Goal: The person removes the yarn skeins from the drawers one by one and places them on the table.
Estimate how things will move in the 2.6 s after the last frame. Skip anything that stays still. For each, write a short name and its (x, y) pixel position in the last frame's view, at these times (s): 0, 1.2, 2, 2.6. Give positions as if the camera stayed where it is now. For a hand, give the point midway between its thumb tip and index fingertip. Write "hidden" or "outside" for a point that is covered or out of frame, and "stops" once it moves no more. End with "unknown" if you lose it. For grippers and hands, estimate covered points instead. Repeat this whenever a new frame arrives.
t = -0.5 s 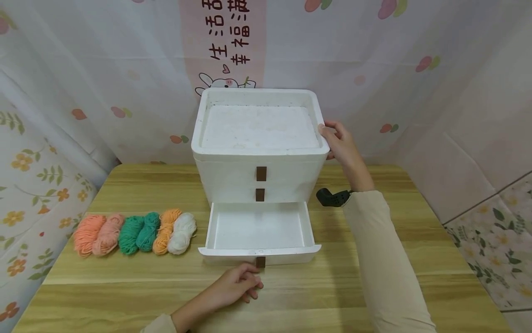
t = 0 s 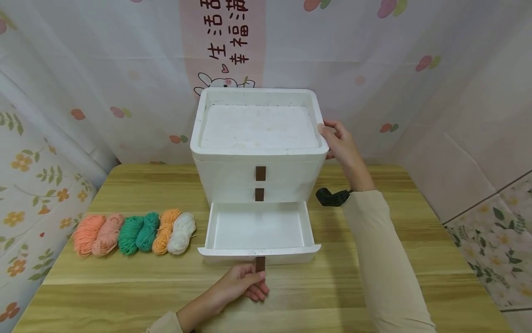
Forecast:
white plastic drawer with brown pull tab: (259, 240) (258, 227) (259, 214) hidden
left hand: (268, 279) (263, 254) (264, 233) unknown

